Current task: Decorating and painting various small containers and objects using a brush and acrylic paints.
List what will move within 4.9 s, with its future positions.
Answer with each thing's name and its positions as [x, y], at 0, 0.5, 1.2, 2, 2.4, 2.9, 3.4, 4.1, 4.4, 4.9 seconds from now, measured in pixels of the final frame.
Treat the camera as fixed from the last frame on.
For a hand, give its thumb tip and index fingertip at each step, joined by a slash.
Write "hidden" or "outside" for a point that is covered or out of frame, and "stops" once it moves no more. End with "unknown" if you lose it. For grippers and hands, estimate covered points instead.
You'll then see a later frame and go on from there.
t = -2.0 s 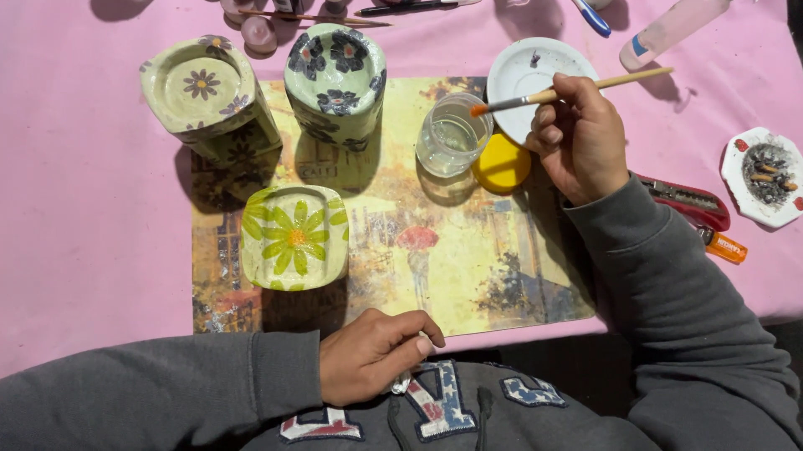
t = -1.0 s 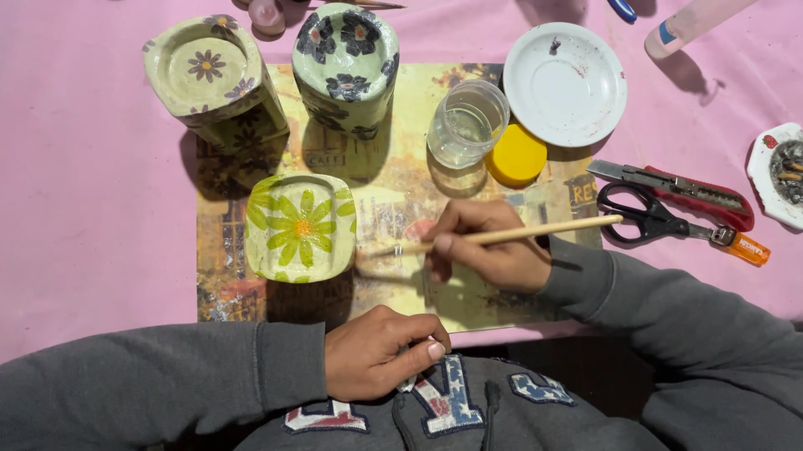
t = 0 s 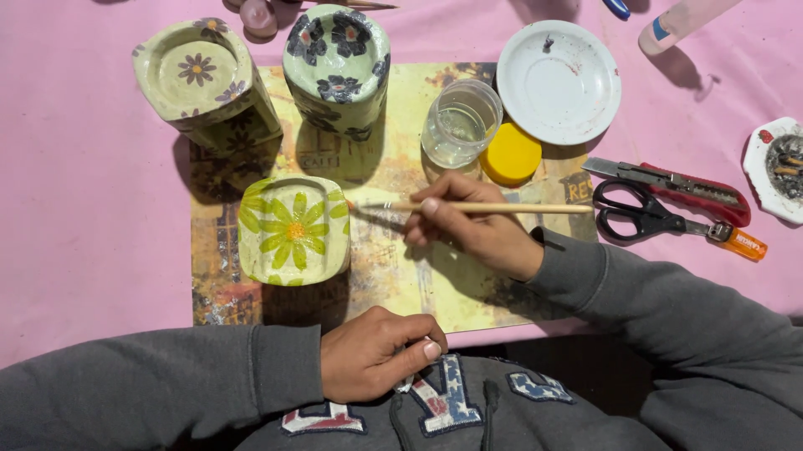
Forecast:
wooden paintbrush with orange bristles: [472, 207] [477, 203] [473, 193] [472, 189] [471, 184] [489, 187] [486, 216] [478, 253] [480, 242] [496, 248]
right hand: [431, 200]/[421, 200] [439, 205]/[434, 213] [445, 185]/[436, 192] [453, 178]/[442, 188] [461, 174]/[446, 179] [458, 180]/[452, 188] [444, 213]/[433, 216] [428, 246]/[426, 250] [427, 242]/[419, 241] [451, 243]/[437, 243]

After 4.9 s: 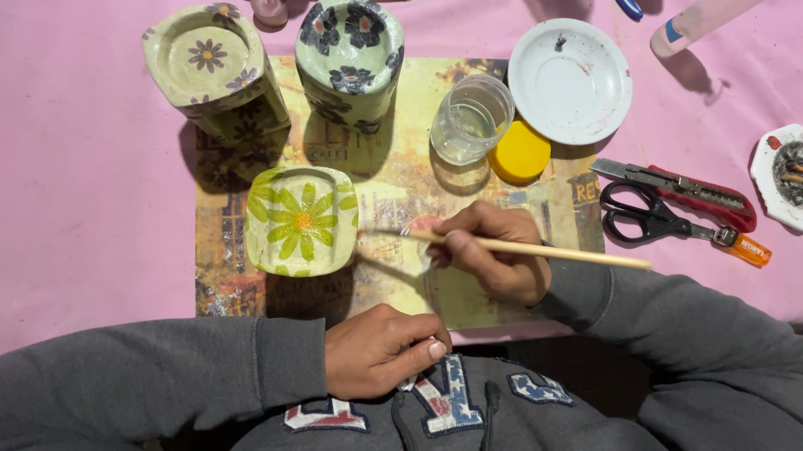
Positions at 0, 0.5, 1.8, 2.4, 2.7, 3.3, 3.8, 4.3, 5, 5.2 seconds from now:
wooden paintbrush with orange bristles: [502, 247] [514, 265] [493, 305] [548, 231] [482, 193] [468, 177] [472, 184] [492, 242] [499, 266] [482, 281]
square container with green daisy pattern: [302, 222] [302, 222] [302, 222] [302, 222] [318, 205] [324, 201] [322, 212] [341, 234] [339, 236] [341, 241]
crumpled white tissue: [409, 382] [409, 383] [408, 385] [350, 375] [299, 378] [274, 335] [269, 339] [235, 239] [236, 397] [245, 404]
left hand: [439, 348]/[438, 355] [439, 349]/[437, 356] [440, 352]/[439, 359] [390, 374]/[381, 374] [322, 327]/[337, 322] [284, 289]/[289, 309] [276, 298]/[285, 306] [264, 222]/[302, 205] [272, 371]/[303, 384] [282, 381]/[311, 401]
right hand: [456, 241]/[442, 241] [462, 259]/[451, 257] [466, 297]/[449, 284] [572, 231]/[555, 212] [476, 195]/[477, 190] [431, 196]/[448, 185] [438, 209]/[452, 193] [462, 261]/[478, 253] [474, 288]/[482, 275] [440, 299]/[458, 292]

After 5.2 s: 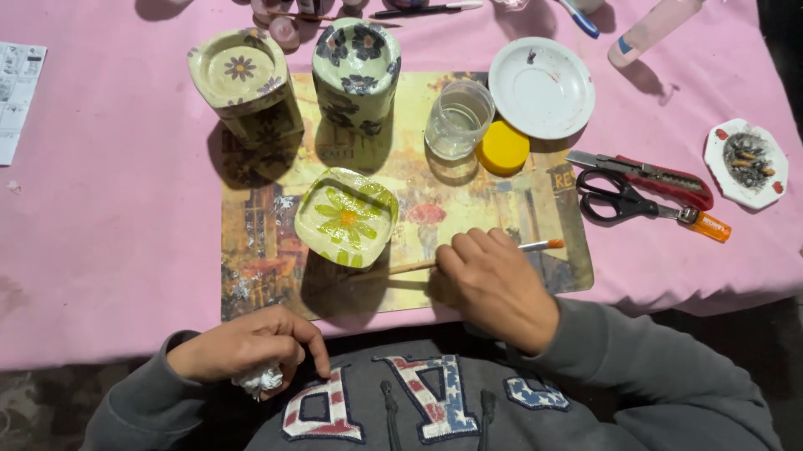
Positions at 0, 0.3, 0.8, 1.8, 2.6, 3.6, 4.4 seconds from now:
wooden paintbrush with orange bristles: [472, 258] [458, 241] [677, 153] [606, 54] [555, 70] [502, 165] [510, 190]
square container with green daisy pattern: [348, 219] [337, 193] [331, 183] stops
crumpled white tissue: [260, 377] [253, 374] [343, 347] [388, 321] [386, 327] stops
left hand: [293, 355]/[319, 378] [290, 351]/[315, 372] [382, 346]/[386, 355] [419, 285]/[431, 311] [419, 288]/[426, 320] stops
right hand: [435, 277]/[451, 268] [434, 255]/[440, 250] [632, 131]/[612, 147] [557, 53]/[543, 71] [556, 56]/[546, 69] [477, 160]/[466, 157] [477, 196]/[466, 199]

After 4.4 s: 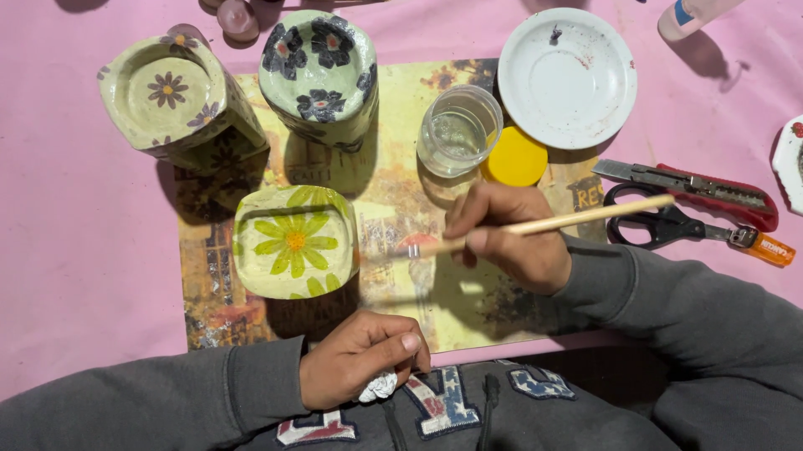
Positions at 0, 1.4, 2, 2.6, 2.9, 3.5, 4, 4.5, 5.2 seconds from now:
wooden paintbrush with orange bristles: [514, 231] [507, 233] [529, 256] [505, 262] [496, 223] [630, 100] [632, 81] [580, 59] [583, 58]
right hand: [474, 239]/[462, 238] [473, 229]/[457, 222] [483, 259]/[470, 262] [459, 274]/[450, 276] [453, 214]/[440, 210] [573, 100]/[581, 97] [560, 81]/[563, 91] [580, 37]/[549, 69] [570, 49]/[566, 71]

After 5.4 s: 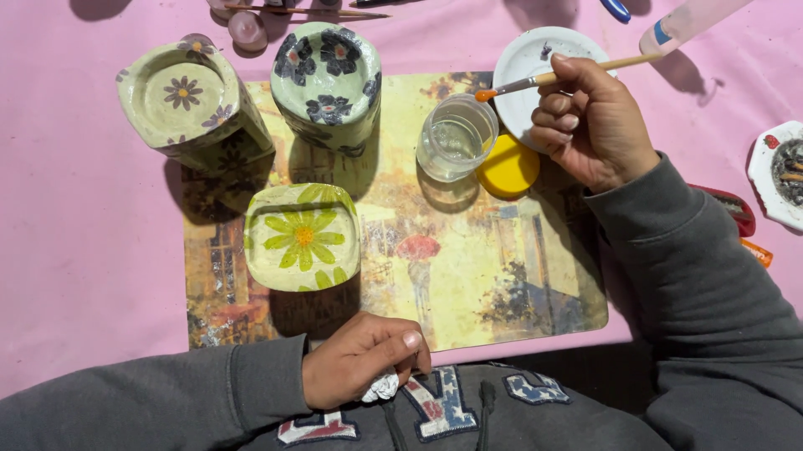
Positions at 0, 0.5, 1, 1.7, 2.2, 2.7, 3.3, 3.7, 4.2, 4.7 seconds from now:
wooden paintbrush with orange bristles: [567, 75] [573, 104] [496, 228] [493, 239] [491, 223] [506, 235] [490, 216] [507, 222] [505, 216] [512, 220]
right hand: [563, 59]/[564, 85] [562, 105]/[544, 123] [447, 230]/[452, 219] [435, 243]/[439, 240] [438, 229]/[440, 223] [451, 257]/[458, 251] [441, 217]/[443, 213] [447, 242]/[454, 239] [448, 230]/[455, 227] [453, 238]/[461, 234]

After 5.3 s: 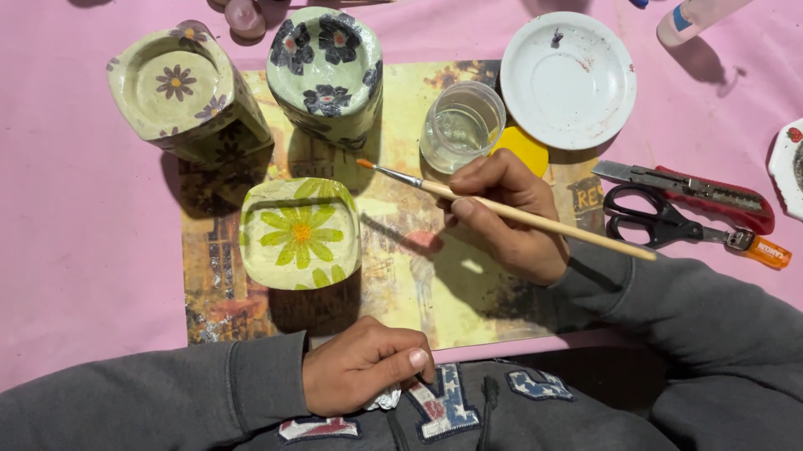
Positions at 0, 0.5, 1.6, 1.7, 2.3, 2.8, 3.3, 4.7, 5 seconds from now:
wooden paintbrush with orange bristles: [502, 209] [508, 258] [493, 292] [493, 306] [498, 315] [504, 326] [556, 268] [514, 309] [509, 302]
right hand: [462, 205]/[465, 196] [457, 263]/[468, 261] [434, 270]/[441, 267] [433, 280]/[446, 283] [432, 302]/[438, 300] [443, 304]/[447, 305] [502, 262]/[509, 228] [457, 280]/[446, 279] [452, 278]/[443, 277]

